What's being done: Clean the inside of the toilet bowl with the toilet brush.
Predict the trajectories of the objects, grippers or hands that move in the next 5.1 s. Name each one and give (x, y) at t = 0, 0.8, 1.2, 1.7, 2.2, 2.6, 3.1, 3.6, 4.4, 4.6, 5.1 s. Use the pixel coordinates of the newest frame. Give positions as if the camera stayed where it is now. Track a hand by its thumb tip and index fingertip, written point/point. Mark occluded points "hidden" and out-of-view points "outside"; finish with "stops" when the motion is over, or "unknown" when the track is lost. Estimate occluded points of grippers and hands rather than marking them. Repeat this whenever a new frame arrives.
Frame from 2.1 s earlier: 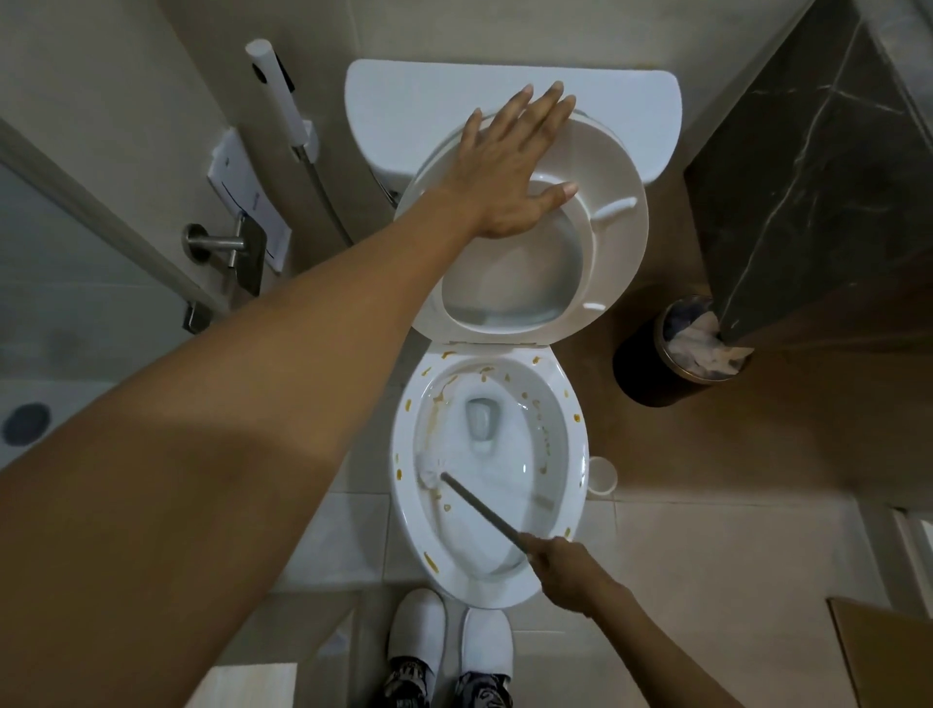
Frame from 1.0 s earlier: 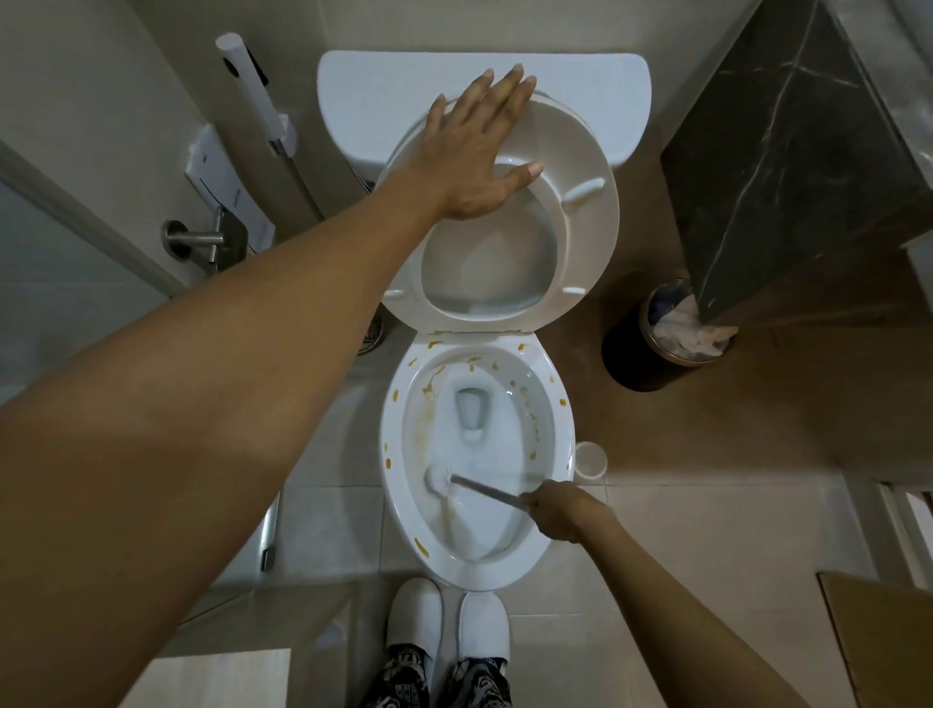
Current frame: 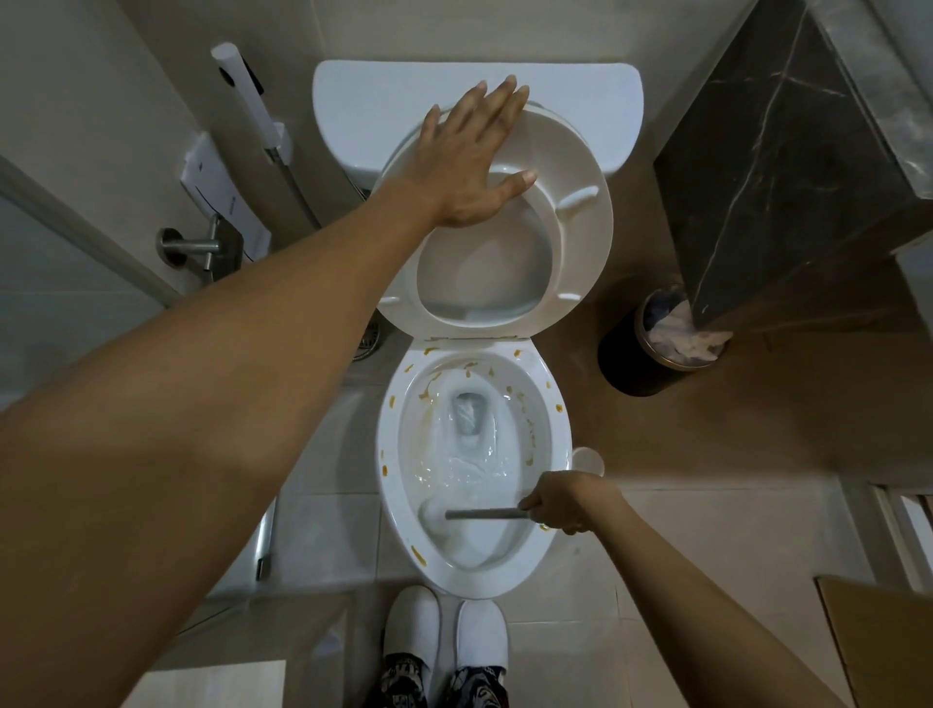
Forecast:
toilet brush with white bristles and metal handle: (490, 514) (464, 460) (466, 444) (466, 442) (468, 440) (475, 431) (492, 413) (482, 418) (467, 435) (468, 435) (470, 452)
right hand: (537, 511)/(535, 505) (509, 475)/(498, 469) (508, 463)/(500, 458) (506, 470)/(502, 466) (509, 459)/(506, 457) (512, 461)/(506, 454) (521, 450)/(517, 443) (508, 449)/(506, 447) (500, 452)/(500, 449) (501, 461)/(501, 462) (508, 464)/(499, 461)

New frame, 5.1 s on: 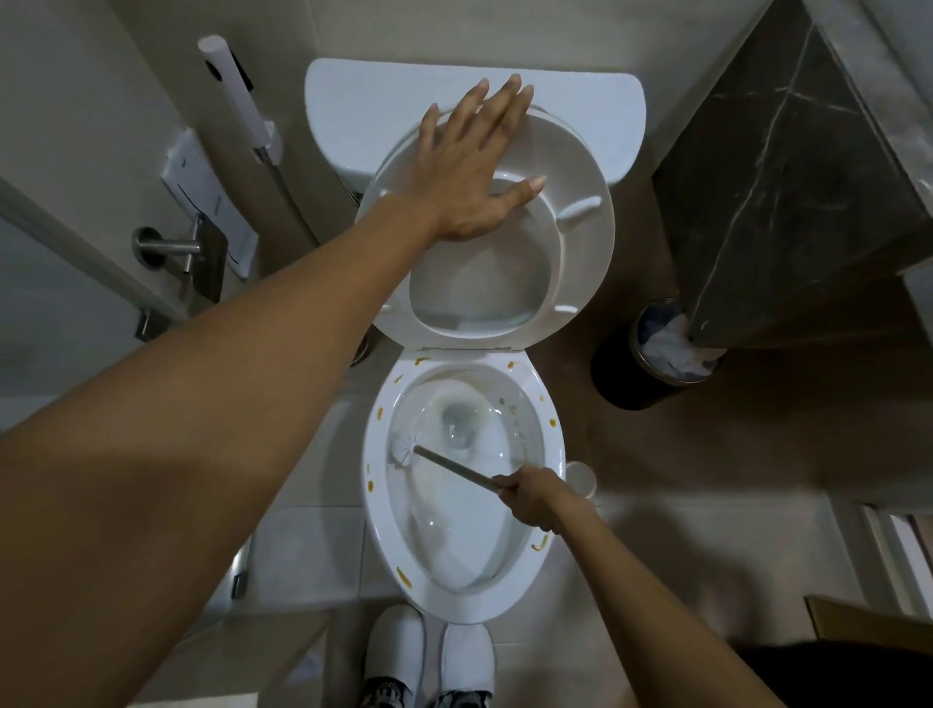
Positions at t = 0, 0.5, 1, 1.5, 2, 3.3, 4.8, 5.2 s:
toilet brush with white bristles and metal handle: (461, 470) (535, 460) (531, 442) (531, 437) (540, 432) (495, 519) (482, 484) (473, 520)
right hand: (501, 483)/(491, 479) (578, 490)/(568, 478) (568, 475)/(564, 468) (568, 473)/(566, 465) (578, 457)/(576, 446) (532, 525)/(531, 513) (504, 518)/(510, 512) (507, 550)/(507, 546)

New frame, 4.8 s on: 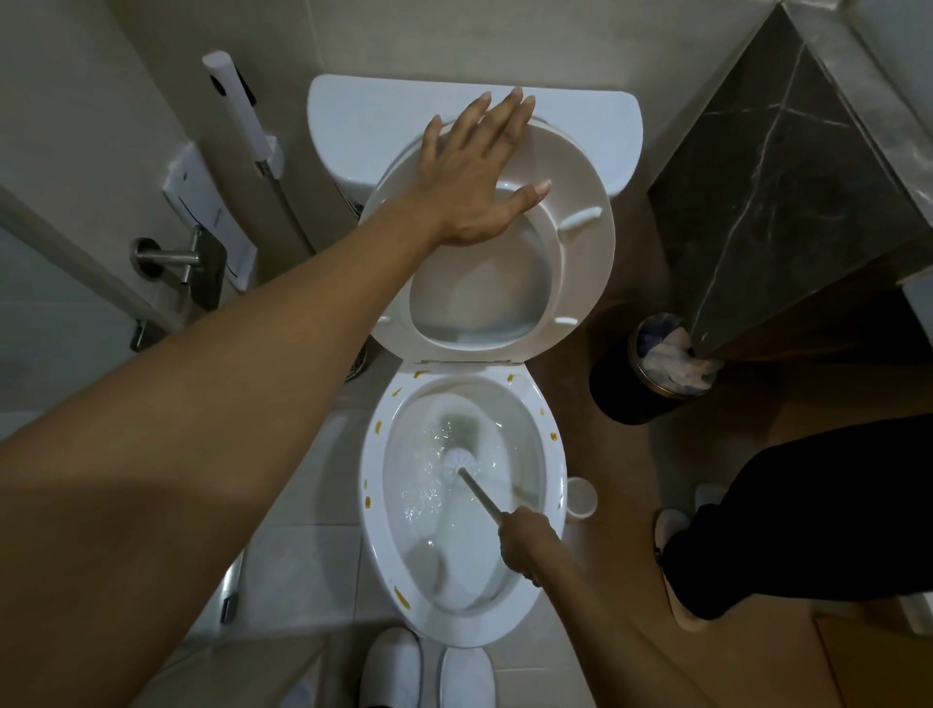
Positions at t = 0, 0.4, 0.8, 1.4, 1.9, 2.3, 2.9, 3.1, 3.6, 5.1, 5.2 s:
toilet brush with white bristles and metal handle: (484, 499) (475, 536) (469, 485) (487, 513) (468, 499) (511, 450) (515, 455) (485, 451) (504, 454) (522, 534) (518, 557)
right hand: (507, 534)/(512, 528) (510, 567)/(510, 563) (505, 517)/(496, 510) (531, 522)/(515, 513) (509, 510)/(493, 505) (537, 478)/(528, 469) (535, 484)/(529, 479) (509, 480)/(502, 470) (527, 490)/(523, 478) (572, 534)/(579, 536) (575, 543)/(593, 558)

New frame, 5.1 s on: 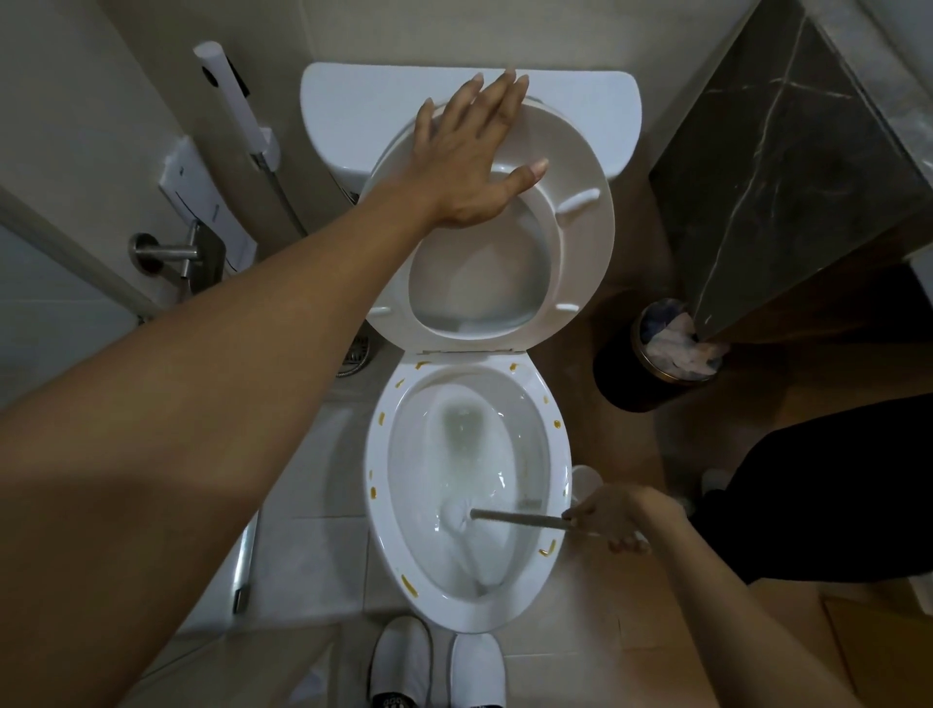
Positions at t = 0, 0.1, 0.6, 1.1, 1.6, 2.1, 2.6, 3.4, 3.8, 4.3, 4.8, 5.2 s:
toilet brush with white bristles and metal handle: (526, 520) (522, 542) (555, 519) (564, 514) (564, 450) (560, 465) (526, 455) (526, 461) (518, 480) (509, 451) (515, 454) (520, 466)
right hand: (576, 519)/(584, 521) (579, 528)/(598, 542) (621, 495)/(635, 524) (622, 473)/(627, 485) (602, 462)/(602, 459) (612, 445)/(615, 448) (559, 491)/(552, 485) (548, 501)/(541, 490) (548, 510)/(540, 500) (541, 475)/(540, 473) (551, 479)/(549, 483) (555, 491)/(554, 490)

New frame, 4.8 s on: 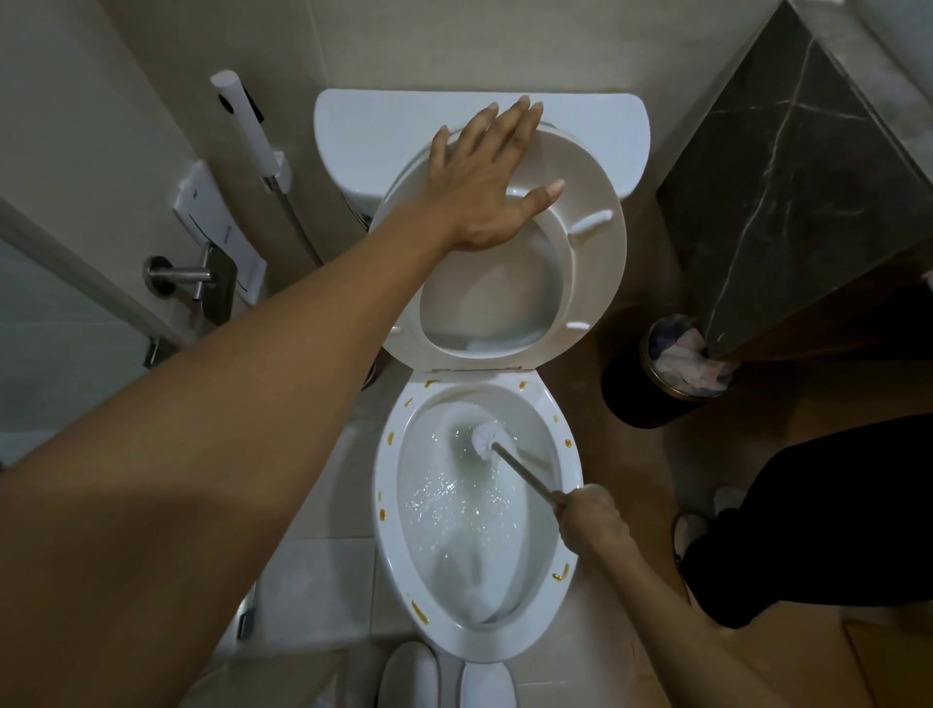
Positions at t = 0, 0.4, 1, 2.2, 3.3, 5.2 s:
toilet brush with white bristles and metal handle: (528, 476) (533, 488) (569, 515) (479, 528) (511, 568) (549, 600)
right hand: (565, 502)/(563, 506) (570, 515)/(569, 513) (613, 524)/(615, 533) (519, 561)/(510, 556) (551, 597)/(547, 606) (608, 600)/(607, 598)

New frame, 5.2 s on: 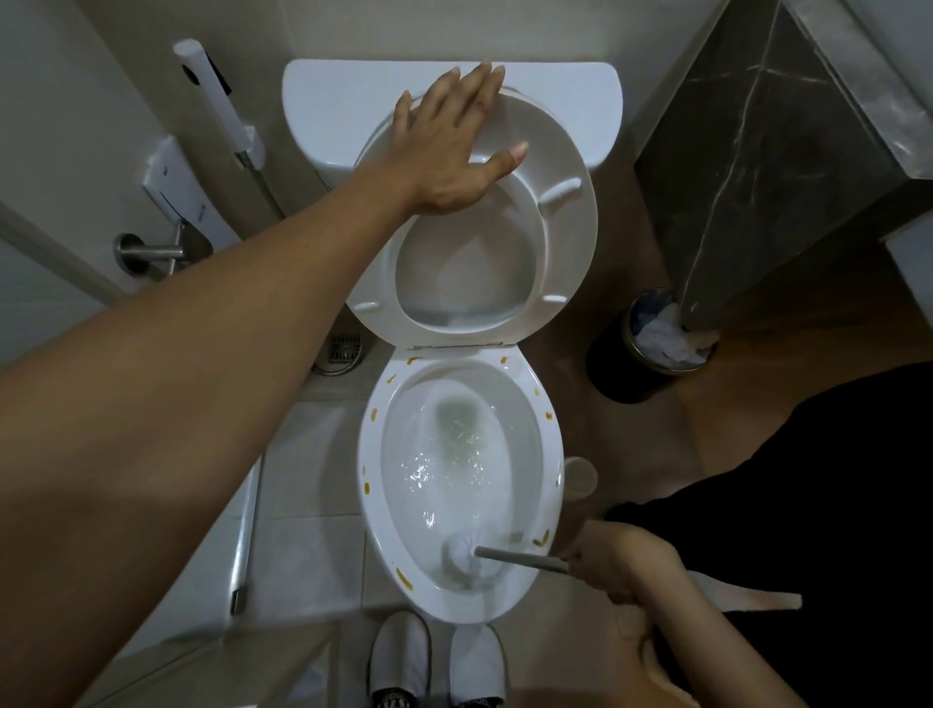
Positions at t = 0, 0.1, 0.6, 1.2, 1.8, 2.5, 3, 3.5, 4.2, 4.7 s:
toilet brush with white bristles and metal handle: (523, 559) (545, 535) (540, 465) (492, 414) (495, 436) (510, 454) (477, 441) (472, 429) stops
left hand: (515, 147)/(495, 66) (515, 146)/(495, 67) (515, 146)/(495, 67) (514, 145)/(494, 64) (513, 152)/(494, 68) (403, 198)/(357, 130) (311, 277)/(283, 229) (332, 225)/(314, 184) (336, 217)/(324, 174) (341, 220)/(328, 178)
right hand: (579, 557)/(579, 556) (591, 537)/(594, 531) (586, 476)/(587, 471) (532, 441)/(525, 432) (519, 469)/(522, 468) (541, 473)/(551, 482) (508, 466)/(522, 485) (494, 460)/(508, 465) (491, 456)/(525, 450) (493, 458)/(523, 460)

